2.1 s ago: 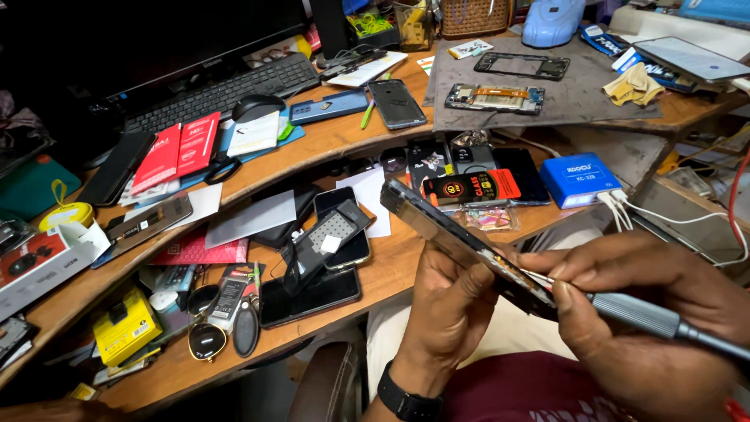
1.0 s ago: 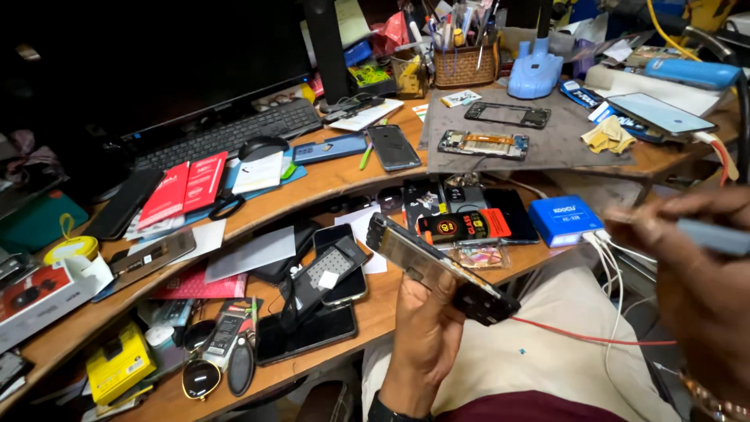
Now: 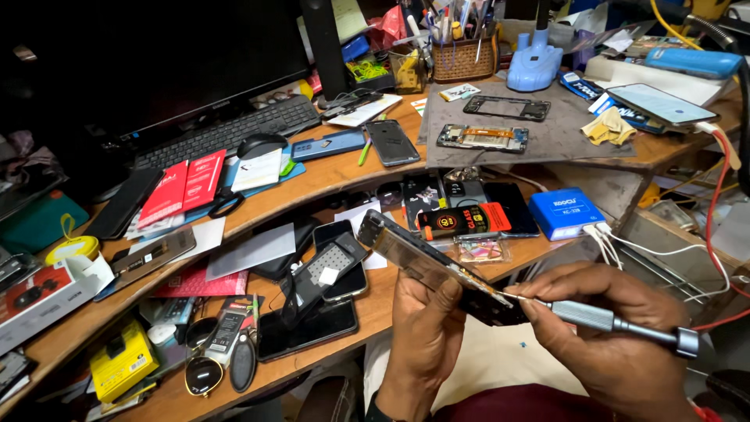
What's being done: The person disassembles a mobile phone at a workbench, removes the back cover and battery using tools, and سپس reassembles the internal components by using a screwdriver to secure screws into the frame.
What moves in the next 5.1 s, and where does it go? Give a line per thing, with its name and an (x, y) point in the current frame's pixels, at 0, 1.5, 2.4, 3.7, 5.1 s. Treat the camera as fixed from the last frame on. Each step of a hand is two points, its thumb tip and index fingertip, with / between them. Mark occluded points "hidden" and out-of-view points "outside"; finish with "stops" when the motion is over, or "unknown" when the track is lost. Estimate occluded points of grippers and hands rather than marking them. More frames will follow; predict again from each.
opened phone with white and yellow battery: (439, 267) (450, 270) (434, 255) (370, 223) (413, 219)
gray metal precision screwdriver: (604, 320) (588, 303) (691, 112) (562, 124) (562, 124)
dark phone back cover with blue rim: (391, 142) (391, 142) (391, 142) (391, 142) (511, 253)
left hand: (454, 282)/(450, 255) (470, 288)/(463, 262) (442, 261)/(433, 237) (385, 219)/(362, 208) (432, 268)/(434, 225)
right hand: (531, 307)/(547, 296) (518, 295)/(532, 279) (635, 135)/(652, 118) (414, 116)/(420, 115) (492, 217)/(492, 219)

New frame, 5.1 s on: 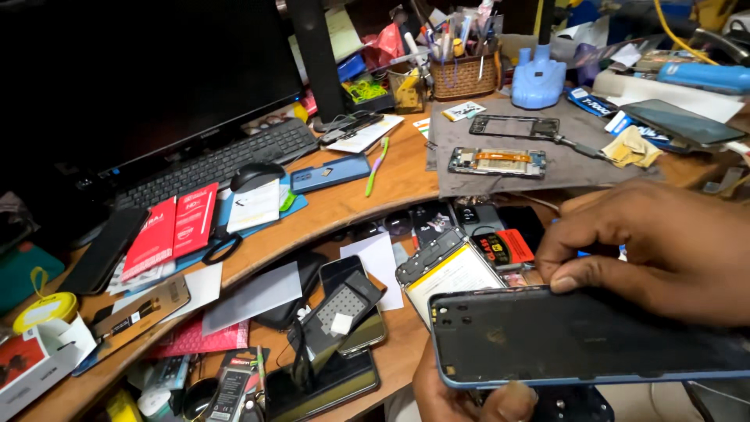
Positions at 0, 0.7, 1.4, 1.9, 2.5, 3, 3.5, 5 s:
opened phone with white and yellow battery: (466, 293) (477, 303) (481, 311) (482, 299) (443, 317) (424, 306) (481, 282) (465, 221)
dark phone back cover with blue rim: (592, 336) (617, 367) (620, 383) (609, 380) (482, 169) (407, 175) (411, 168) (411, 168)
phone chassis with orange flex cable: (497, 162) (497, 162) (497, 162) (497, 162) (497, 162) (497, 162) (497, 162) (499, 109)
left hand: (512, 373)/(484, 291) (500, 371)/(502, 300) (491, 364)/(507, 302) (468, 352)/(487, 302) (395, 306)/(434, 273) (373, 302)/(381, 262) (388, 292)/(427, 261) (440, 213)/(427, 208)
right hand: (558, 285)/(554, 284) (588, 323)/(591, 317) (595, 335)/(595, 324) (591, 328)/(598, 323) (509, 156)/(515, 156) (416, 169)/(431, 163) (515, 250)/(496, 233) (509, 134)/(498, 93)

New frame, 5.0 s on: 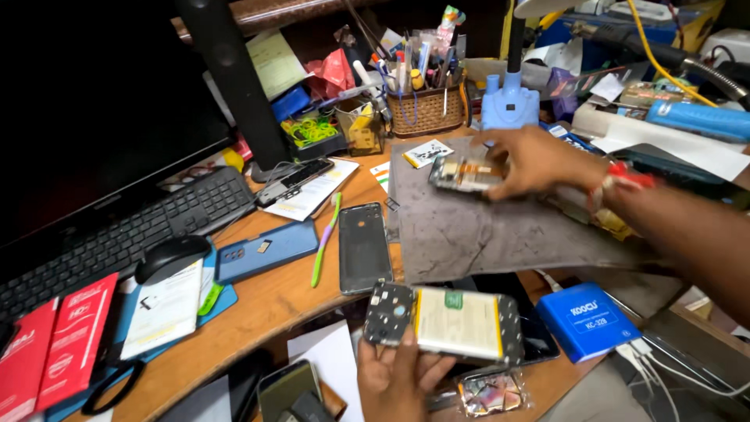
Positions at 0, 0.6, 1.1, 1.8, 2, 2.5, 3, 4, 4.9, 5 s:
opened phone with white and yellow battery: (443, 324) (481, 228) (470, 212) stops
gray metal precision screwdriver: hidden (547, 196) (445, 165) (435, 170) (436, 166) (435, 175) (429, 183) (430, 184) (448, 164) (452, 166)
phone chassis with orange flex cable: (478, 177) (490, 152) stops
left hand: (408, 327)/(392, 309) (458, 244)/(422, 222) (417, 193)/(417, 184) (426, 213)/(425, 202) (422, 206)/(420, 203) (416, 197)/(411, 198) (419, 207)/(419, 199) (429, 232)/(425, 208) (423, 205)/(420, 204) (418, 201)/(416, 200)
right hand: (493, 201)/(475, 146) (553, 206)/(533, 175) (447, 161)/(436, 135) (438, 165)/(429, 137) (440, 161)/(434, 131) (438, 170)/(427, 144) (426, 179)/(412, 156) (432, 173)/(416, 157) (448, 140)/(444, 139) (451, 146)/(449, 146)

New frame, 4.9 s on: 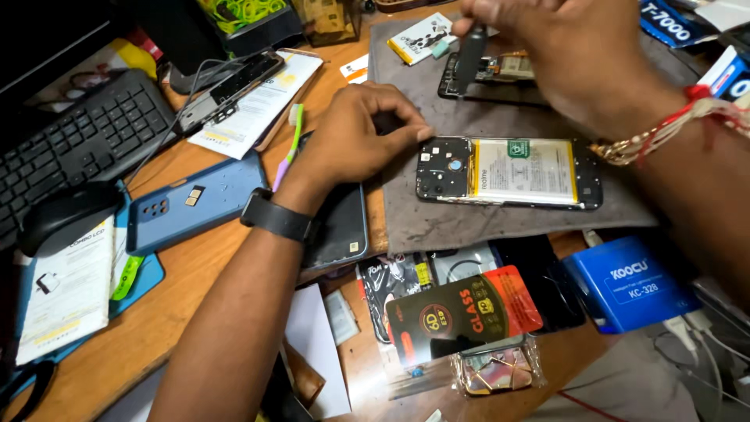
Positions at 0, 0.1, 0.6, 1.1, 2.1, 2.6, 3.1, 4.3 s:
gray metal precision screwdriver: (470, 61) (477, 64) (473, 86) (475, 83) (475, 85) (465, 78) (469, 86) (474, 87)
left hand: (423, 135)/(418, 132) (415, 127)/(413, 125) (392, 91)/(383, 106) (405, 103)/(397, 107) (416, 121)/(401, 120) (421, 121)/(420, 116) (432, 132)/(426, 125) (390, 86)/(369, 102)
right hand: (475, 11)/(468, 9) (480, 23)/(476, 23) (467, 53)/(461, 25) (478, 60)/(454, 38) (471, 67)/(446, 40) (461, 47)/(439, 19) (464, 64)/(446, 26) (476, 57)/(453, 35)

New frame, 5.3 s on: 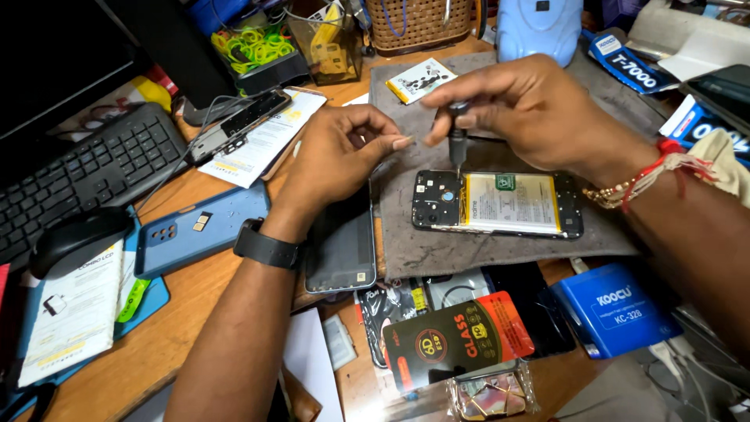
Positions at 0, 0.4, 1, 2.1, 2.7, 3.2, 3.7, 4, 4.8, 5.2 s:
gray metal precision screwdriver: (458, 141) (455, 137) (456, 134) (454, 85) (433, 134) (422, 146) (428, 135) (423, 137) (418, 142) (424, 137)
left hand: (403, 142)/(394, 142) (406, 145)/(405, 145) (414, 159)/(414, 157) (410, 148)/(400, 145) (393, 125)/(371, 140) (406, 168)/(413, 166) (404, 181)/(407, 173) (408, 181)/(412, 173) stops
right hand: (459, 120)/(429, 101) (449, 122)/(429, 98) (453, 119)/(431, 92) (467, 57)/(466, 26) (432, 117)/(417, 90) (428, 128)/(401, 111) (432, 125)/(407, 96) (424, 126)/(399, 99) (421, 126)/(394, 104) (423, 120)/(398, 91)

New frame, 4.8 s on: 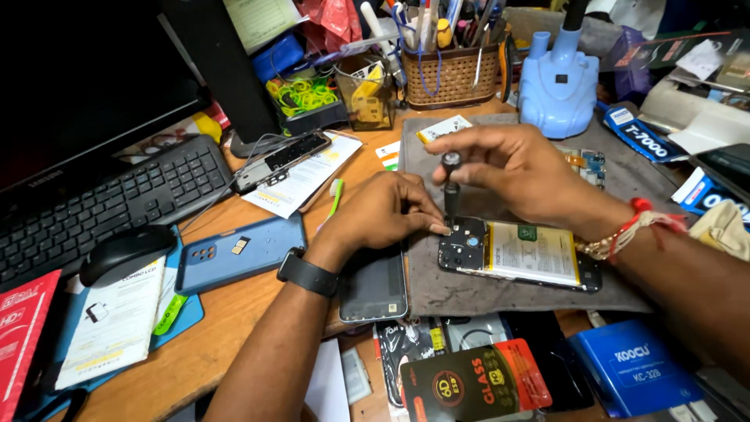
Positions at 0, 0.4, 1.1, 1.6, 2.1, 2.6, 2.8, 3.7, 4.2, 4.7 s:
gray metal precision screwdriver: (451, 191) (456, 188) (476, 153) (455, 178) (455, 183) (452, 195) (451, 196) (454, 187) (453, 187) (461, 176)
left hand: (439, 230)/(440, 222) (442, 226)/(443, 220) (385, 215)/(384, 215) (393, 209)/(395, 214) (441, 275)/(442, 214) (444, 277)/(443, 199) (440, 275)/(440, 210) (445, 274)/(438, 213) (445, 255)/(441, 216) (414, 239)/(402, 233)
right hand: (455, 178)/(432, 158) (456, 173)/(436, 147) (478, 127)/(475, 100) (456, 160)/(447, 138) (459, 169)/(444, 147) (459, 177)/(432, 160) (447, 181)/(432, 161) (454, 173)/(434, 148) (450, 175)/(434, 147) (461, 155)/(451, 132)

